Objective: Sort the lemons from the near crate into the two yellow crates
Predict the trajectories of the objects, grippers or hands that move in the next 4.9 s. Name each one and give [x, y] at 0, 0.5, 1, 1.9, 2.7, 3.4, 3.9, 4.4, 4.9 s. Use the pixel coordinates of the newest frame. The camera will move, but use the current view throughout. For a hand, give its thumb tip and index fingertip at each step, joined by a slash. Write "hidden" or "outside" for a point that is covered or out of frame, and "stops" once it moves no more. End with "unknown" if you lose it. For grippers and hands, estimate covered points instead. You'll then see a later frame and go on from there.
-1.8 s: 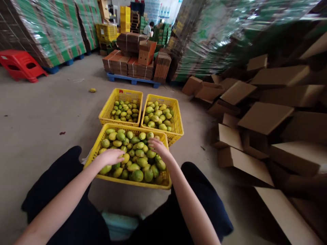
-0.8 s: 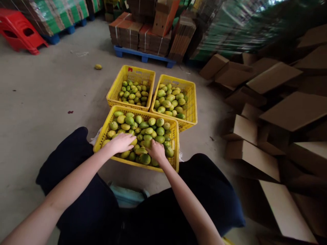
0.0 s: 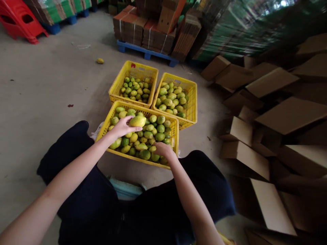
yellow-green lemon: [137, 122] [131, 117] [142, 115] [149, 120] [148, 121] [141, 120] [141, 124] [141, 119] [141, 119]
long green lemon: hidden [154, 155] [157, 127] [165, 120] [162, 122] [162, 125] [163, 130] [161, 122] [162, 127]
left hand: [143, 129]/[139, 119] [137, 121]/[136, 117] [147, 121]/[142, 109] [154, 129]/[151, 112] [150, 127]/[151, 113] [141, 109]/[148, 115] [145, 110]/[148, 118] [140, 109]/[147, 114] [139, 111]/[142, 108]
right hand: [154, 153]/[153, 149] [156, 161]/[154, 155] [152, 133]/[158, 123] [158, 125]/[166, 113] [164, 118]/[163, 113] [168, 115]/[161, 114] [170, 116]/[159, 123] [167, 118]/[161, 113] [174, 116]/[166, 115]

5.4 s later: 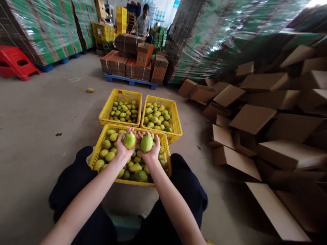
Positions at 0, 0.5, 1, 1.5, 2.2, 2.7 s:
yellow-green lemon: [129, 140] [129, 139] [121, 132] [111, 135] [114, 142] [128, 158]
long green lemon: [147, 143] [147, 144] [140, 147] hidden hidden hidden
left hand: [127, 133]/[128, 127] [126, 133]/[129, 127] [117, 129]/[119, 122] [108, 131]/[109, 126] [111, 138]/[114, 135] [132, 149]/[131, 147]
right hand: [155, 134]/[149, 133] [150, 134]/[148, 133] [140, 137]/[136, 138] unknown

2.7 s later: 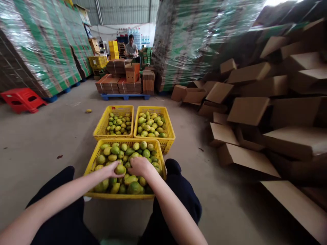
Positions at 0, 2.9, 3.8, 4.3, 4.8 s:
round yellow-green lemon: [144, 145] [144, 145] [142, 142] [154, 151] [152, 156]
left hand: [123, 161]/[123, 158] [105, 175]/[106, 168] [107, 175]/[108, 167] [110, 170]/[109, 167] [114, 154]/[114, 149]
right hand: [129, 169]/[130, 165] [112, 219]/[108, 208] [140, 143]/[145, 141] [154, 139]/[152, 141] [147, 144]/[150, 146]

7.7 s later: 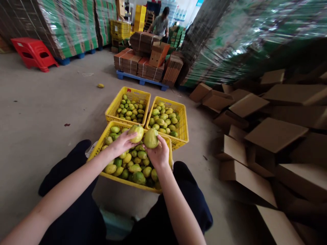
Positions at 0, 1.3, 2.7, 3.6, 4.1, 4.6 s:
left hand: [138, 131]/[140, 130] [142, 142]/[136, 126] [129, 126]/[137, 129] [130, 126]/[135, 120] [131, 128]/[134, 121] [130, 128]/[133, 123]
right hand: [157, 134]/[150, 133] [145, 140]/[156, 128] [155, 132]/[148, 135] [157, 132]/[154, 131] [155, 134]/[155, 131] [155, 135]/[155, 132]

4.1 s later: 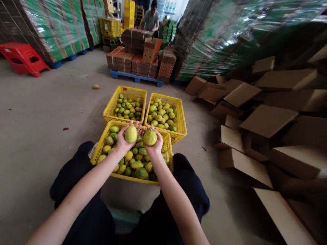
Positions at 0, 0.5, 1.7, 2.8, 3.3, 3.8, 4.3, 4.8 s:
round yellow-green lemon: [150, 137] [149, 138] [150, 137] [139, 139] hidden hidden hidden hidden
plump pale green lemon: [131, 134] [131, 134] [131, 137] [124, 135] [128, 135] [136, 156] hidden hidden
left hand: [130, 126]/[132, 119] [129, 126]/[131, 121] [132, 124]/[136, 123] [124, 128]/[128, 123] [125, 128]/[129, 127] [132, 141]/[135, 137] [132, 132]/[134, 133] [114, 150]/[116, 153]
right hand: [153, 130]/[153, 127] [153, 131]/[153, 128] [154, 129]/[150, 127] [140, 126]/[135, 129] [143, 142]/[141, 143] [152, 179]/[151, 173] [151, 173]/[150, 167] [151, 171]/[150, 165]

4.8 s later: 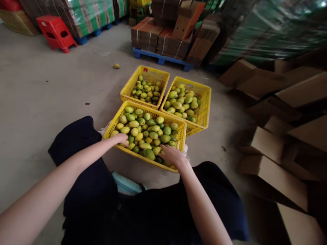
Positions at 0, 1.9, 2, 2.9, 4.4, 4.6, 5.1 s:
large yellow lemon: hidden [143, 100] [144, 100] [148, 106] [148, 109] [149, 110] [146, 110]
small yellow lemon: hidden [172, 112] [169, 112] [164, 111] [164, 113] [166, 112] [162, 115]
left hand: [127, 128]/[129, 131] [148, 97]/[147, 95] unknown
right hand: [159, 154]/[160, 149] [167, 116]/[177, 111] [163, 117]/[174, 110] [159, 117]/[170, 106] [170, 107]/[162, 110] [173, 106]/[162, 111] [166, 111]/[162, 111]

